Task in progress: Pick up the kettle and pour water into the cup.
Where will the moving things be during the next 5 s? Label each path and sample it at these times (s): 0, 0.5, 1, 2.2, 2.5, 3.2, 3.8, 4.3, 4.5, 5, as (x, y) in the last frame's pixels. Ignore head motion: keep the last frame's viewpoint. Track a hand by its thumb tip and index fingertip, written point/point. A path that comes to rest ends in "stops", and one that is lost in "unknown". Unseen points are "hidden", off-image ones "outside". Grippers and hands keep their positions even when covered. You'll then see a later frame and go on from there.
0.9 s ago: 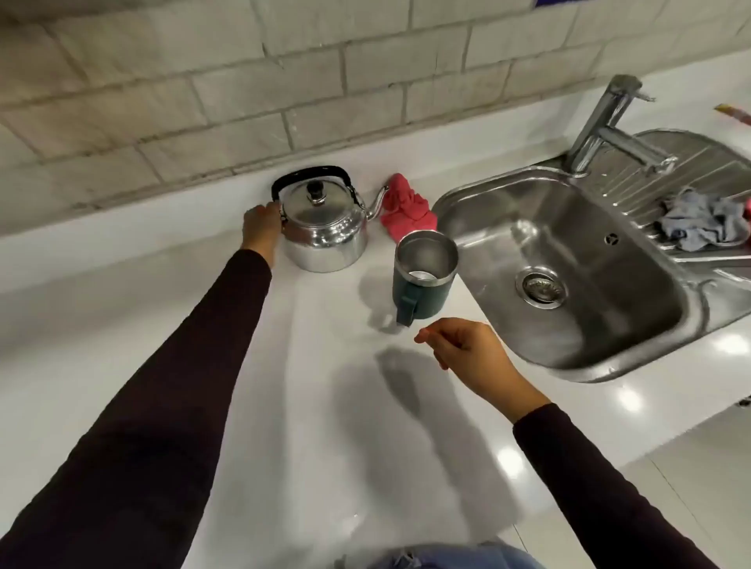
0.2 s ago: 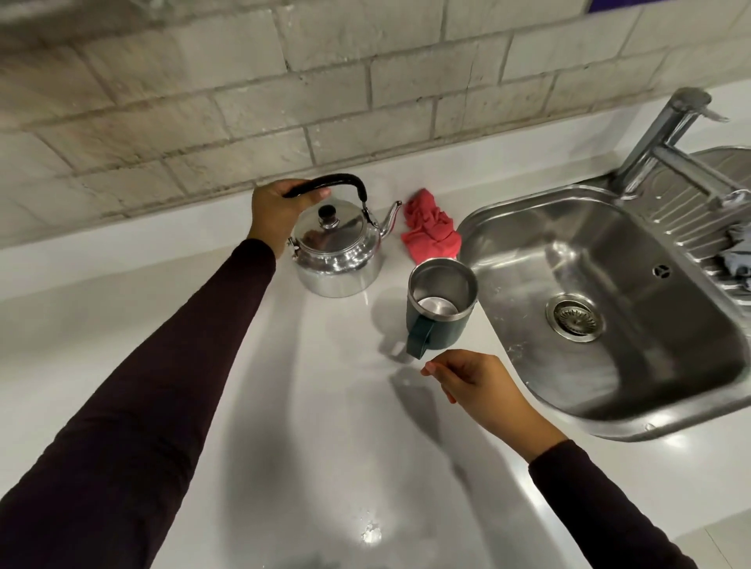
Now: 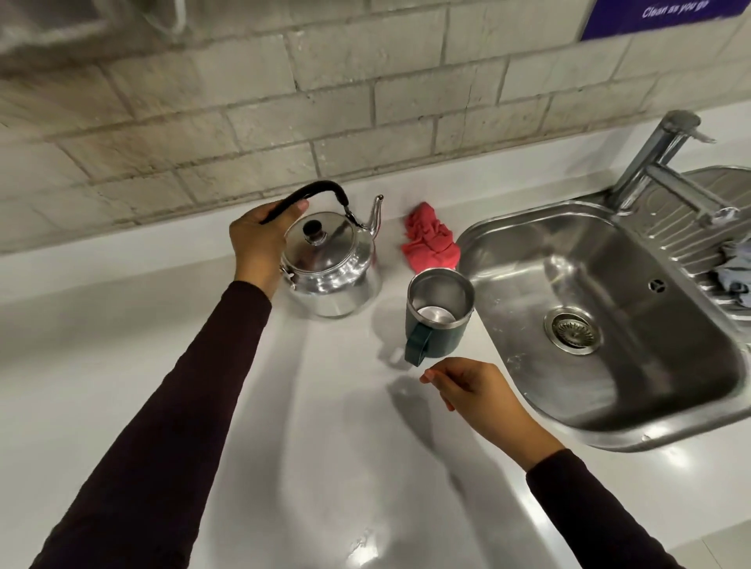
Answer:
silver kettle with black handle: (327, 265) (302, 369) (285, 361) (287, 336) (280, 335) (270, 325) (269, 318) (316, 337) (330, 318) (348, 257)
left hand: (309, 203)/(301, 200) (299, 254)/(283, 241) (366, 244)/(356, 224) (389, 237)/(377, 217) (383, 238)/(372, 220) (378, 230)/(366, 208) (387, 220)/(372, 196) (332, 235)/(312, 235) (318, 233)/(308, 231) (344, 197)/(338, 191)
right hand: (429, 369)/(423, 385) (430, 382)/(425, 401) (448, 386)/(443, 402) (450, 375)/(446, 388) (448, 373)/(446, 388) (447, 375)/(441, 389) (445, 373)/(441, 389) (446, 372)/(446, 388) (448, 369)/(446, 382) (452, 355)/(455, 371)

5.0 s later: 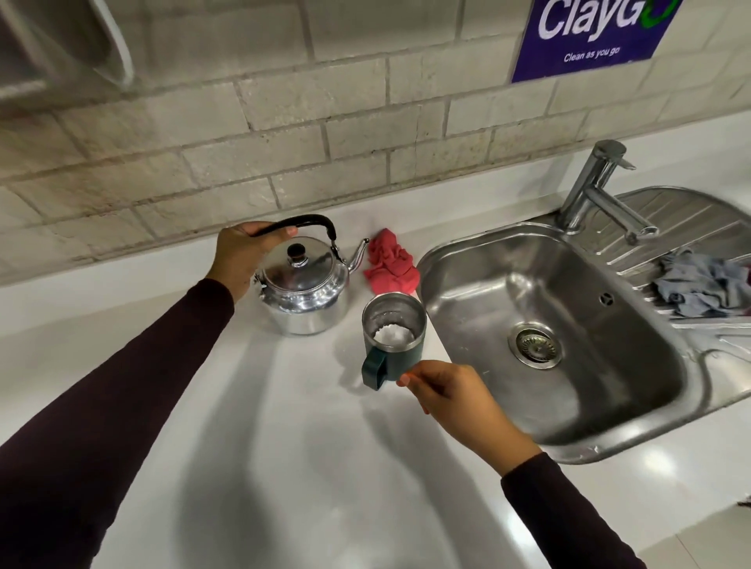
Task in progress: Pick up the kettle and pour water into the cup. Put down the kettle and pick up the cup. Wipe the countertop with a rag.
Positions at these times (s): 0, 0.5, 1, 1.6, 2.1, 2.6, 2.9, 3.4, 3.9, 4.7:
dark green steel mug: (393, 337) (393, 337) (393, 337) (395, 334) (387, 343) (307, 360) (277, 367) (257, 370) (301, 354) (364, 343)
red rag: (391, 264) (391, 264) (391, 264) (382, 262) (397, 293) (383, 323) (336, 395) (388, 356) (359, 436) (459, 309)
left hand: (296, 230)/(290, 224) (275, 210)/(285, 207) (263, 245)/(268, 230) (372, 360)/(383, 367) (367, 362)/(365, 390) (281, 387)/(284, 422) (245, 396)/(245, 442) (221, 404)/(221, 452) (272, 383)/(271, 425) (342, 362)/(341, 393)
right hand: (402, 378)/(407, 394) (398, 372)/(394, 383) (411, 306)/(412, 323) (380, 285)/(375, 273) (401, 320)/(399, 318) (369, 321)/(380, 290) (318, 392)/(310, 362) (393, 342)/(384, 327) (351, 425)/(334, 416) (485, 285)/(480, 280)

